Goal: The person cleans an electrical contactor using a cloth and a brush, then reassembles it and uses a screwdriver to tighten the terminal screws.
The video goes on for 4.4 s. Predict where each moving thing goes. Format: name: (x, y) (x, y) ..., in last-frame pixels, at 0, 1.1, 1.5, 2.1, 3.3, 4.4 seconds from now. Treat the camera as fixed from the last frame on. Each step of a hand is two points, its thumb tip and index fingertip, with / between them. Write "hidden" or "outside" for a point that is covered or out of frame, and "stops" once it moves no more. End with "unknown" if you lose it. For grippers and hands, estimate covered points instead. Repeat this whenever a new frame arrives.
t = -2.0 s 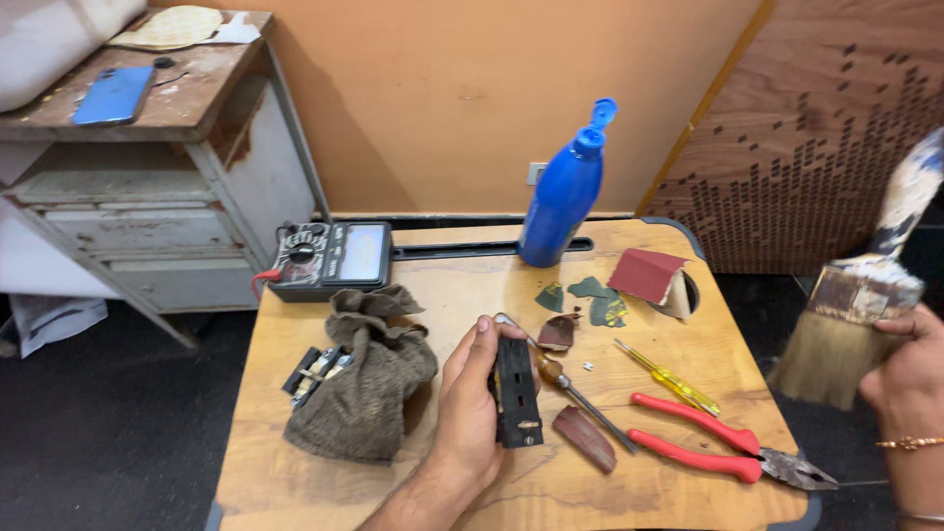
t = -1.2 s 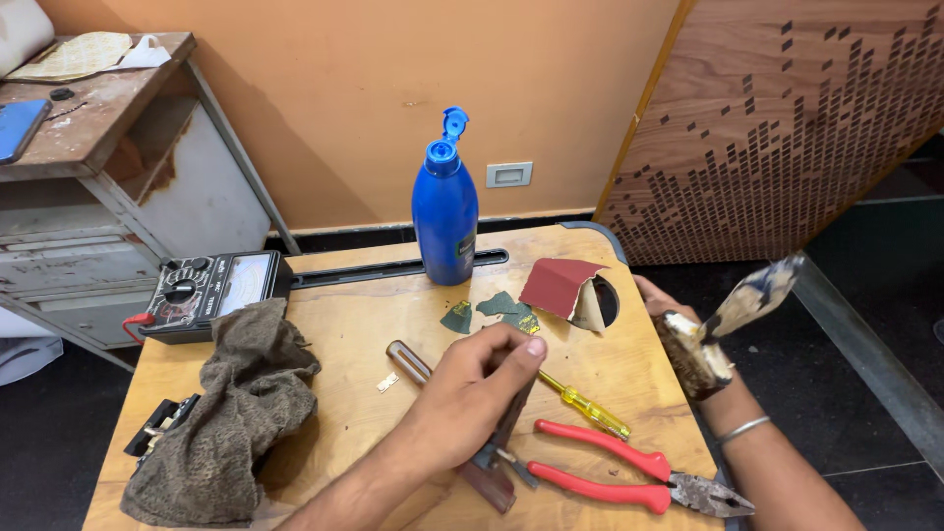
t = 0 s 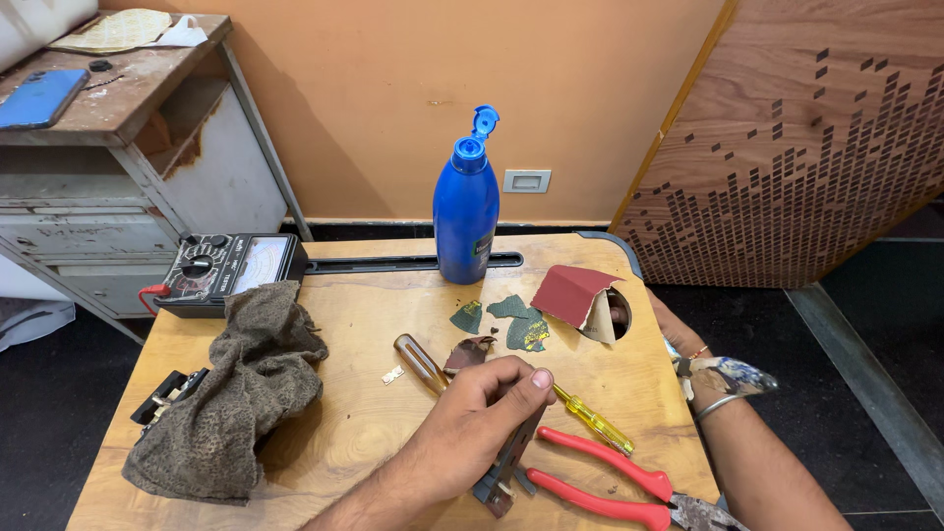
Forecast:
wide paintbrush with worn handle: (701, 373) (729, 374) (828, 404) (683, 399) (676, 310) (714, 363)
black contactor cover plate: (510, 450) (504, 447) (484, 438) (443, 454) (397, 457) (341, 421)
large folded red sandpaper: (575, 298) (575, 298) (575, 298) (571, 305) (542, 254) (509, 293)
small folded red sandpaper strip: hidden hidden (720, 290) (490, 353) stops
left hand: (543, 375)/(550, 409) (548, 369)/(550, 401) (527, 356)/(529, 392) (478, 364)/(495, 398) (415, 378)/(443, 402) (284, 344)/(363, 352)
right hand: (609, 304)/(594, 276) (666, 311)/(661, 310) (755, 301)/(749, 296) (618, 311)/(637, 313) (588, 245)/(613, 256) (774, 360)/(715, 335)

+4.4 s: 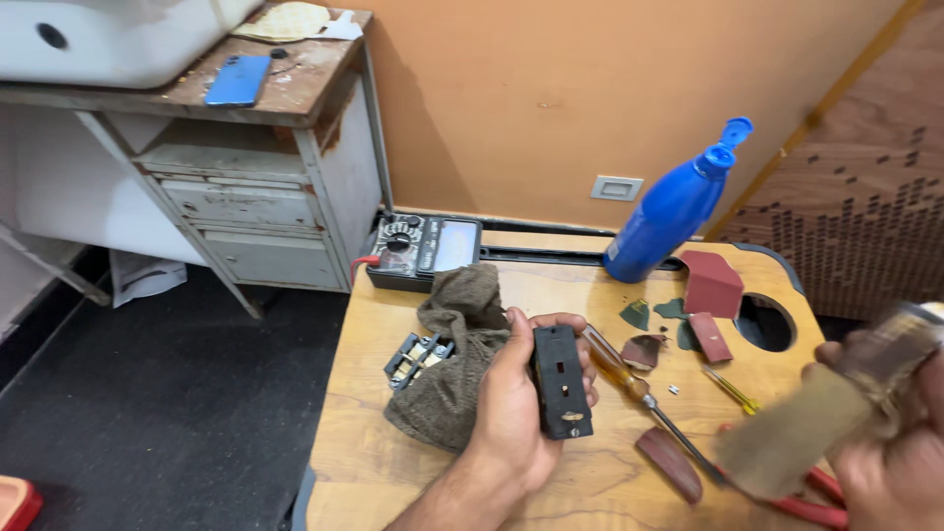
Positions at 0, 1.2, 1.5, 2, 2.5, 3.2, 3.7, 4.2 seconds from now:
wide paintbrush with worn handle: (878, 369) (685, 306) (831, 278) (682, 297) (722, 360) (742, 325) (664, 342) (728, 358)
black contactor cover plate: (561, 382) (542, 297) (554, 344) (549, 361) (492, 315) hidden hidden (526, 327)
left hand: (509, 311)/(576, 325) (492, 273)/(544, 282) (498, 281)/(554, 290) (494, 271)/(549, 274) (419, 271)/(483, 268) (500, 269)/(512, 271) (463, 269)/(500, 262) (461, 284)/(537, 295)
right hand: outside/(880, 342) (718, 330)/(735, 287) (821, 328)/(795, 280) (705, 312)/(700, 247) (746, 363)/(717, 303) (711, 335)/(755, 299) (662, 377)/(686, 316) (712, 380)/(729, 320)

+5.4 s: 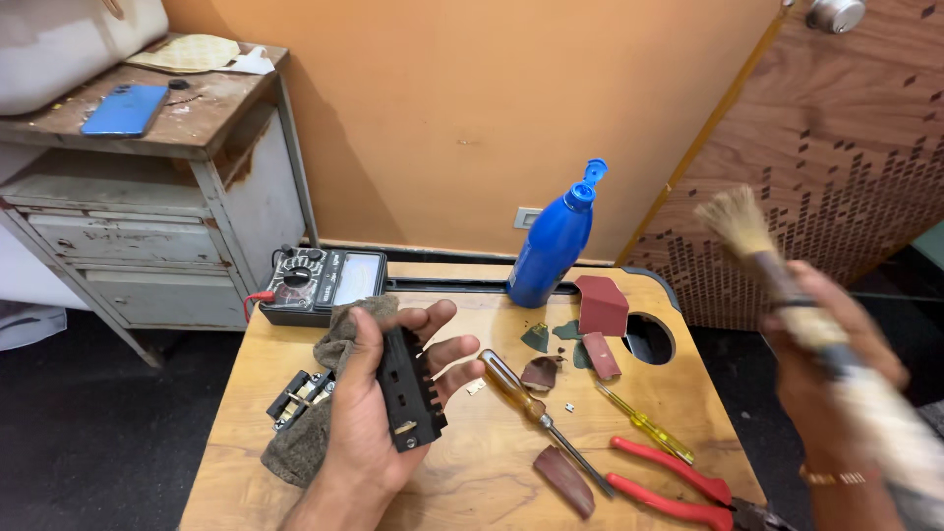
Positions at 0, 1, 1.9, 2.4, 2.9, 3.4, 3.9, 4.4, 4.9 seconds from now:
wide paintbrush with worn handle: (789, 302) (664, 332) stops
black contactor cover plate: (407, 388) (419, 403) (571, 405) (552, 406) (541, 398) (469, 405) (438, 401) stops
contactor body with metal terminals: (301, 400) (301, 400) (301, 400) (301, 400) (301, 400) (334, 419) (407, 438) (404, 440) (412, 438)
grey-brown cloth: (317, 420) (317, 420) (384, 386) (467, 211) (468, 292) (442, 291) stops
left hand: (350, 319)/(420, 321) (363, 340)/(432, 341) (389, 438)/(385, 417) (448, 108)/(431, 103) (460, 279)/(464, 252) (358, 460)/(335, 354) (441, 443)/(406, 369) (442, 462)/(403, 360) (442, 461)/(405, 367)
right hand: (770, 320)/(804, 289) (715, 315)/(689, 297) (554, 443)/(564, 378) (542, 441)/(554, 376) (538, 432)/(562, 379) (485, 433)/(489, 380) (457, 429)/(456, 379) (459, 432)/(455, 384) (467, 431)/(461, 386)

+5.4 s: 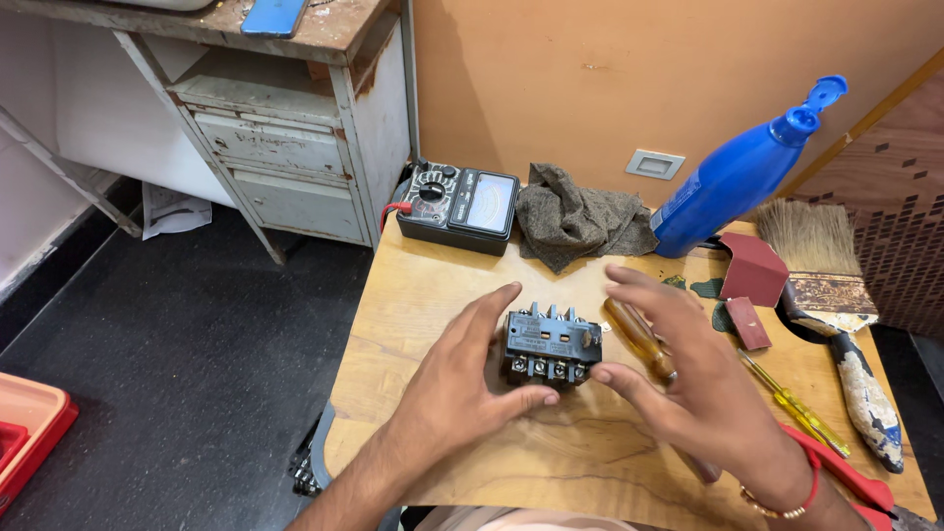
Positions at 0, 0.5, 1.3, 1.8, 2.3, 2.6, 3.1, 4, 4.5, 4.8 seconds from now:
black contactor cover plate: (553, 336) (560, 334) (549, 343) (545, 343) (547, 342) (547, 341) (551, 342) (565, 347) stops
yellow tester screwdriver: (797, 409) (797, 409) (797, 409) (797, 409) (797, 409) (797, 409) (772, 387) (706, 301) (672, 289) (661, 291)
left hand: (554, 401)/(514, 286) (574, 391)/(552, 315) (564, 364)/(565, 323) (561, 363)/(562, 320) (563, 363)/(564, 321) (561, 363)/(564, 321) (562, 361)/(563, 320) (587, 363)/(585, 333) (591, 372)/(588, 335) (590, 372)/(587, 333)
right hand: (599, 378)/(609, 298) (617, 399)/(620, 331) (591, 359)/(605, 341) (598, 356)/(597, 335) (587, 356)/(602, 341) (591, 356)/(606, 343) (771, 388)/(800, 381) (723, 290)/(751, 249) (665, 284)/(725, 235) (619, 306)/(677, 248)

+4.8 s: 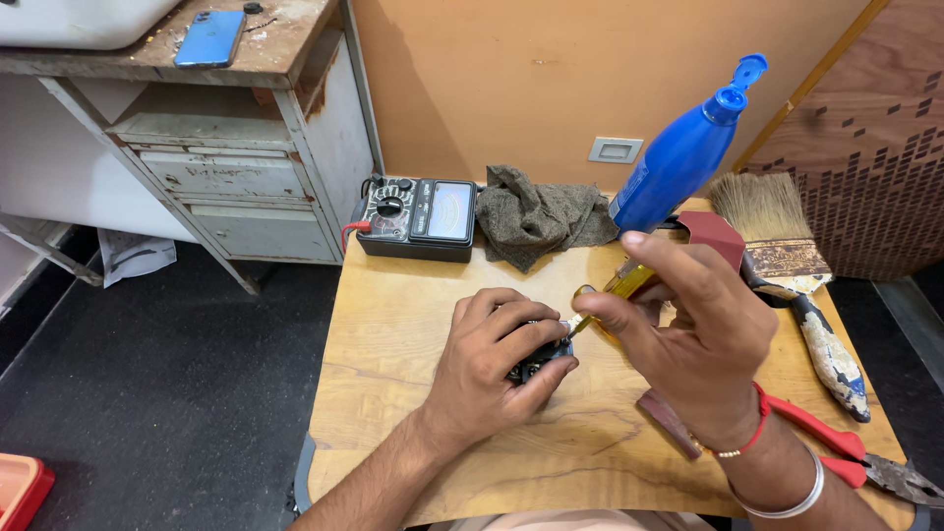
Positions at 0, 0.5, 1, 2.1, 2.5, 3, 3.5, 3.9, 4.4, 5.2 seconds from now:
right hand: (589, 302)/(636, 238) (584, 317)/(624, 230) (576, 318)/(596, 246) (575, 310)/(590, 232) (588, 312)/(592, 240) (584, 305)/(584, 228) (594, 296)/(598, 216) (582, 311)/(576, 235) (587, 308)/(580, 225) (582, 321)/(573, 236)

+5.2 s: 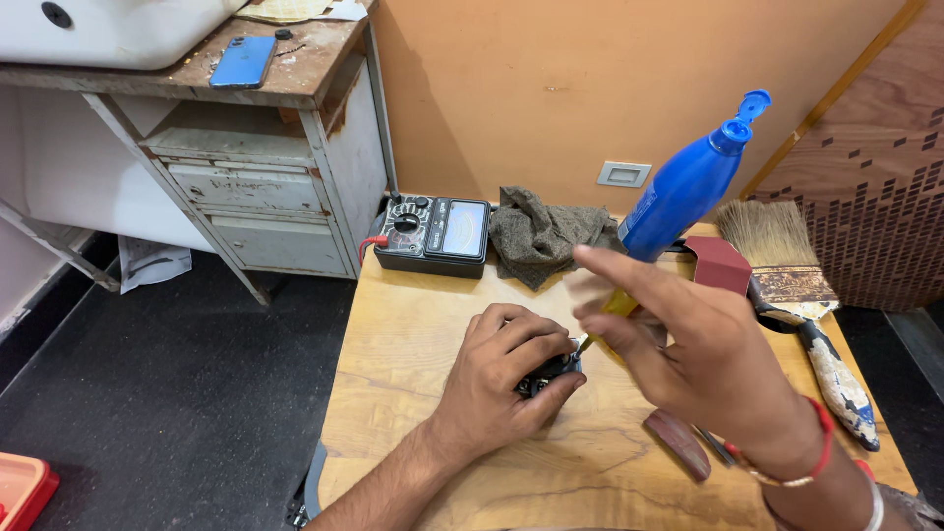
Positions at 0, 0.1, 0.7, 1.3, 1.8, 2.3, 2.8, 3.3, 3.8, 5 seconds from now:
contactor body with metal terminals: (535, 385) (534, 385) (536, 386) (535, 389) (536, 387) (537, 389) (553, 385) (541, 388) (537, 387) (537, 404)
yellow tester screwdriver: (617, 305) (618, 307) (607, 301) (615, 307) (624, 302) (608, 320) (616, 308) (791, 268) (688, 328) (525, 385)
left hand: (579, 385)/(567, 345) (577, 384)/(569, 346) (577, 387)/(568, 350) (578, 389)/(568, 350) (578, 388)/(569, 348) (576, 392)/(565, 342) (553, 382)/(547, 328) (550, 385)/(543, 333) (511, 376)/(520, 324) (510, 386)/(509, 344)
right hand: (591, 335)/(584, 255) (592, 322)/(596, 251) (601, 325)/(586, 254) (603, 317)/(573, 265) (586, 308)/(619, 263) (599, 337)/(585, 302) (599, 316)/(607, 270) (747, 274)/(773, 233) (697, 338)/(672, 313) (531, 371)/(515, 349)

